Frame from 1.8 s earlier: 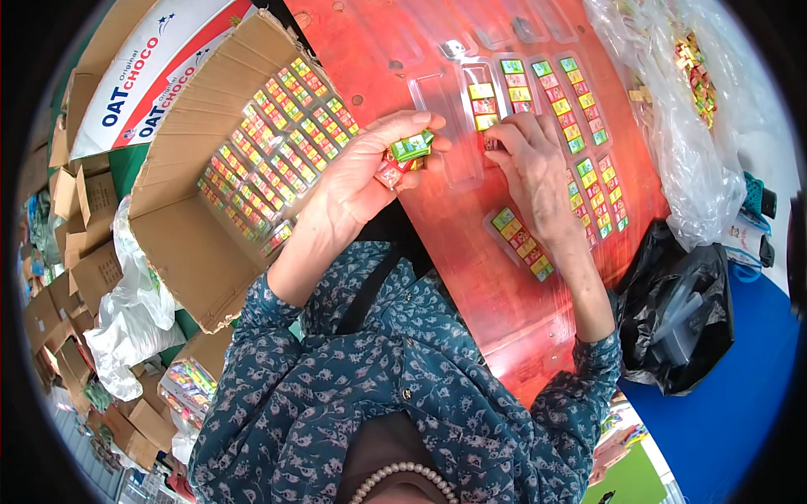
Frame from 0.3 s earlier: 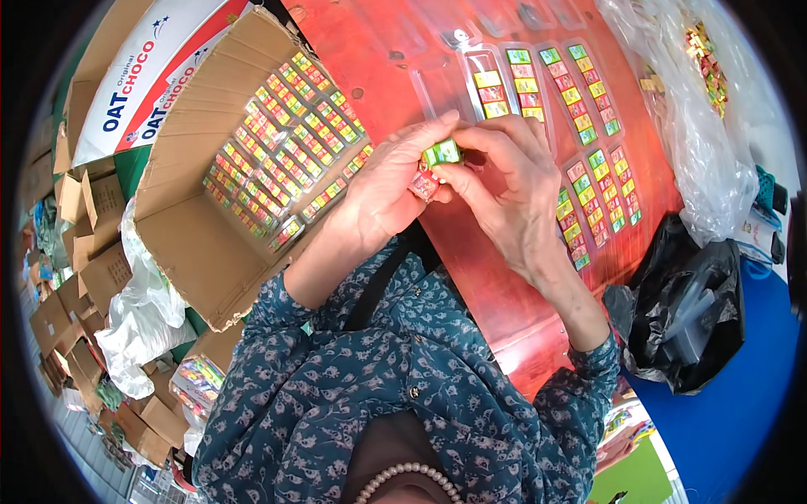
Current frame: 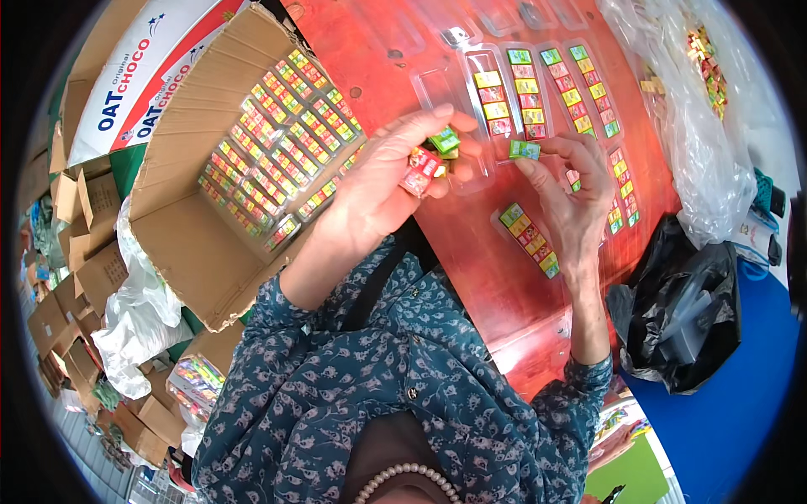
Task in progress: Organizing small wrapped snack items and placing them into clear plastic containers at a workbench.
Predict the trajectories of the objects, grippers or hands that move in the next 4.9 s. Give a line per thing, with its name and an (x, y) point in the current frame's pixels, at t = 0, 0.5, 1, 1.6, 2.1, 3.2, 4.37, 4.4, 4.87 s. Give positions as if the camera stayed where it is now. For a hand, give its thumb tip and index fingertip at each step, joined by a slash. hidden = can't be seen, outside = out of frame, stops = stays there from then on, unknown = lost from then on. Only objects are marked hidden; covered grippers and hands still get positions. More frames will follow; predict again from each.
handful of small wrapped candies: (430, 160) (410, 143) (427, 151) (427, 155) (411, 138) (413, 134) (428, 111) (427, 110) (433, 122)
green wrapped candy: (525, 150) (501, 141) (505, 135) stops
green wrapped candy: hidden hidden hidden (526, 79) (500, 57) (481, 100) (516, 90) (515, 90) (500, 86)
left hand: (440, 108)/(468, 129) (413, 91)/(440, 106) (426, 91)/(469, 124) (424, 93)/(467, 122) (407, 95)/(449, 100) (393, 71)/(457, 87) (399, 54)/(466, 71) (399, 54)/(467, 71) (401, 59)/(475, 81)
right hand: (517, 165)/(536, 150) (511, 153)/(522, 133) (498, 149)/(510, 128) (540, 94)/(535, 76) (517, 66)/(509, 44) (438, 112)/(442, 105) (475, 78)/(468, 75) (477, 77)/(469, 75) (463, 91)/(460, 89)

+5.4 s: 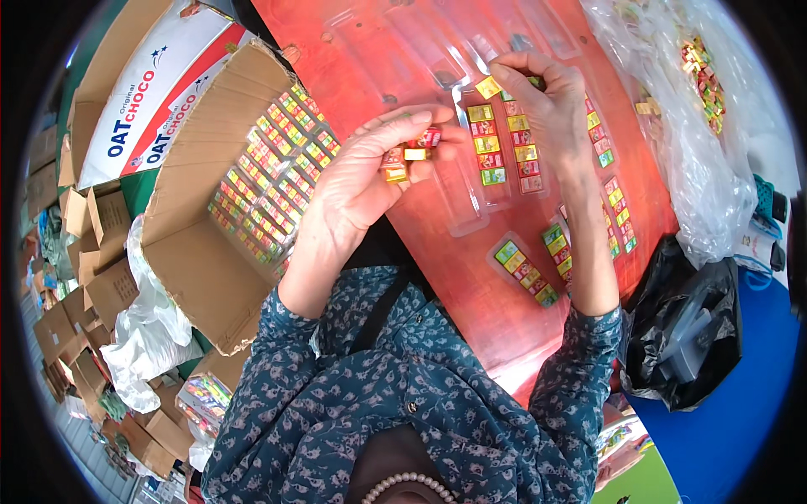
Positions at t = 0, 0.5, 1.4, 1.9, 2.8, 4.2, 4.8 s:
handful of small wrapped candies: (409, 151) (395, 143) (399, 140) (398, 140) (427, 156) (423, 168) (381, 181)
green wrapped candy: (535, 82) (520, 93) (487, 92) (473, 100) stops
yellow wrapped candy: (488, 87) (476, 94) (478, 114) stops
yellow wrapped candy: hidden hidden (432, 119) (429, 119) (460, 145) hidden (500, 189)
red wrapped candy: (429, 136) (411, 126) hidden hidden (438, 136) (451, 149) (476, 139)
green wrapped candy: hidden hidden (380, 111) (377, 111) hidden (419, 149) (374, 161)
red wrapped candy: hidden hidden hidden hidden hidden (406, 179) (365, 193)
left hand: (420, 110)/(444, 113) (405, 91)/(429, 103) (427, 115)/(427, 110) (424, 114)/(423, 109) (435, 109)/(458, 119) (406, 122)/(453, 131) (370, 136)/(428, 143)
right hand: (495, 72)/(491, 68) (486, 80)/(485, 74) (497, 96)/(490, 73) (485, 95)/(485, 84) (474, 132)/(467, 121) (473, 159)/(470, 147) (485, 146)/(488, 130)

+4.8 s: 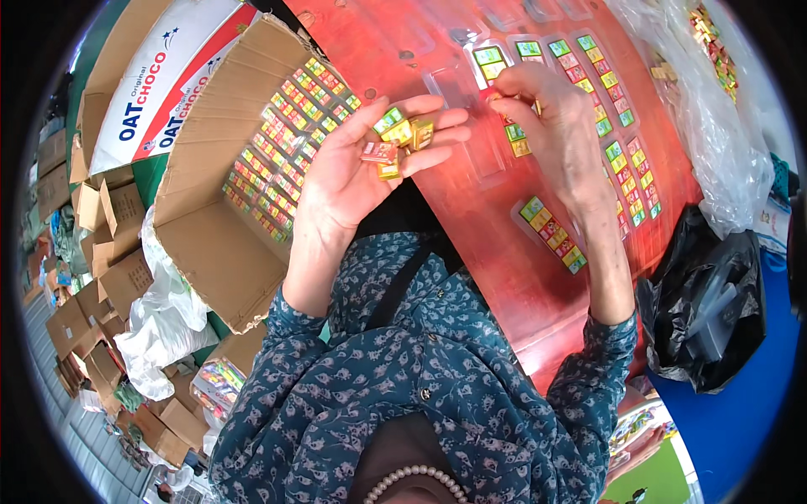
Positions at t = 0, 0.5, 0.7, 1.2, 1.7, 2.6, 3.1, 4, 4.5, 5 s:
handful of small wrapped candies: (395, 140) (392, 140) (391, 142) (408, 148) (400, 138) (399, 137) (392, 141) (392, 155) (391, 165) (439, 135)
red wrapped candy: (493, 97) (468, 108) (463, 109) (466, 112) stops
yellow wrapped candy: hidden hidden hidden hidden (428, 123) (430, 123) (424, 130) (466, 108) stops
green wrapped candy: (387, 120) (383, 124) (380, 126) (406, 125) (387, 124) (387, 122) (386, 123) (387, 139) (387, 148) (433, 120)
red wrapped candy: (378, 152) (378, 155) (375, 156) (402, 156) (385, 147) (385, 145) (383, 146) hidden hidden hidden
left hand: (382, 93)/(443, 101) (360, 90)/(435, 100) (359, 94)/(430, 103) (371, 95)/(436, 103) (370, 92)/(437, 101) (372, 92)/(434, 99) (358, 94)/(422, 96) (377, 112)/(427, 117) (377, 123)/(420, 128) (424, 93)/(458, 106)
right hand: (503, 103)/(505, 86) (482, 106)/(470, 95) (487, 106)/(481, 94) (441, 150)/(427, 125) (501, 135)/(496, 120) (481, 133)/(479, 101) (443, 126)/(435, 110) (494, 109)/(496, 105) (736, 64)/(735, 57) (672, 24)/(672, 23)

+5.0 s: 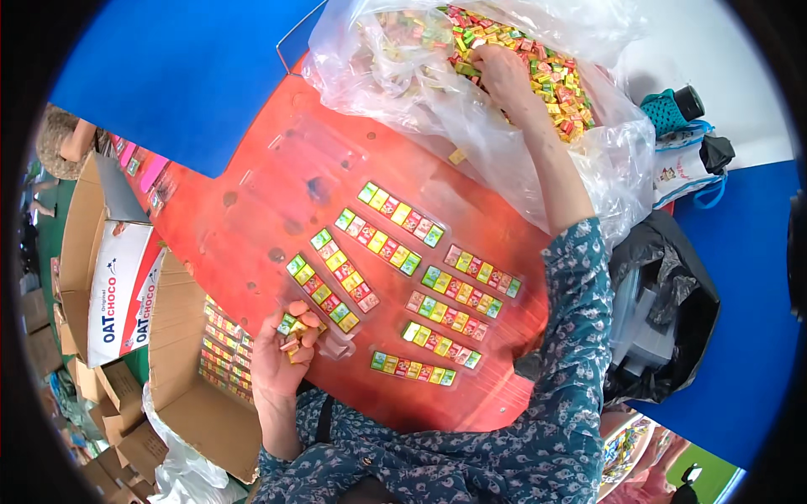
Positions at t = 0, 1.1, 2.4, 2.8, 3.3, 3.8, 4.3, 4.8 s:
handful of small wrapped candies: (294, 334) (275, 338) (282, 338) (295, 351) (283, 339) (273, 327) (280, 331) (288, 335)
green wrapped candy: (286, 324) (274, 338) (277, 323) (290, 331) (333, 336) (330, 336) (324, 346) (318, 359)
red wrapped candy: hidden hidden (281, 342) (293, 353) hidden hidden hidden hidden
left hand: (273, 309)/(297, 306) (289, 327)/(289, 315) (265, 309)/(296, 300) (270, 314)/(311, 317) (299, 312)/(299, 294) (286, 313)/(291, 297) (314, 328)/(309, 316) (304, 322)/(312, 318)
right hand: (477, 61)/(477, 59) (371, 242)/(365, 238) (333, 313)/(335, 317) (302, 330)/(301, 325) (353, 334)/(350, 334) (352, 326)/(341, 318) (353, 337)/(334, 330) (354, 332)/(347, 329)

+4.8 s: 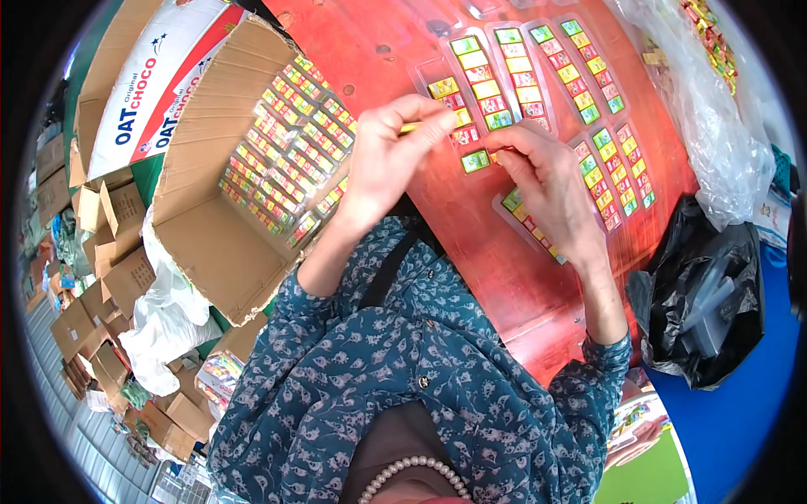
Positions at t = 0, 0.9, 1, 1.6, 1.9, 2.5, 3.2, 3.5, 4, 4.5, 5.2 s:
handful of small wrapped candies: (409, 127) (403, 154) (404, 145) (412, 99) (410, 98) (407, 93) (372, 107) (355, 115) (407, 109) (413, 61) (374, 115)
red wrapped candy: hidden (460, 133) (480, 134) (471, 148) (468, 147) (465, 151) (471, 154) stops
red wrapped candy: hidden hidden hidden hidden hidden hidden (451, 65) (449, 63) (426, 74) hidden hidden
yellow wrapped candy: hidden hidden hidden hidden hidden hidden (365, 124) (348, 129) (398, 122) (404, 92) (442, 75)
left hand: (447, 116)/(451, 119) (410, 97)/(446, 113) (405, 101)/(427, 104) (440, 105)/(434, 84) (439, 104)/(431, 83) (437, 92)/(434, 77) (373, 87)/(407, 68) (357, 75)/(382, 76) (370, 46)/(441, 64) (389, 28)/(447, 40) (398, 102)/(412, 96)
right hand: (508, 156)/(498, 150) (481, 144)/(482, 136) (502, 144)/(504, 137) (486, 176)/(488, 169) (482, 173)/(482, 165) (486, 157)/(485, 148) (463, 70)/(458, 46) (460, 68)/(453, 43) (439, 79)/(430, 56) (416, 107)/(426, 95) (451, 64)/(456, 60)

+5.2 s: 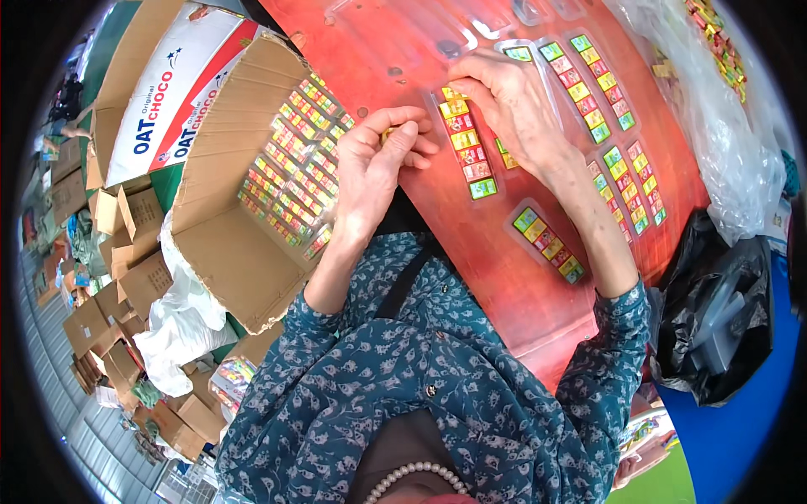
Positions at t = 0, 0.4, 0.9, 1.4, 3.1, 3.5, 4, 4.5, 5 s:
handful of small wrapped candies: (387, 134) (385, 123) (424, 120) (395, 134) (423, 128) (406, 134) (473, 29) outside outside
left hand: (410, 121)/(424, 114) (408, 111)/(422, 102) (420, 93)/(438, 89) (409, 97)/(414, 92) (444, 130)/(438, 129) (423, 89)/(432, 114) outside outside outside
right hand: (460, 83)/(465, 78) (476, 76)/(472, 71) (581, 47)/(577, 33) (708, 43)/(710, 39) (480, 123)/(475, 111) (486, 102)/(481, 89) (501, 28)/(482, 5) outside outside

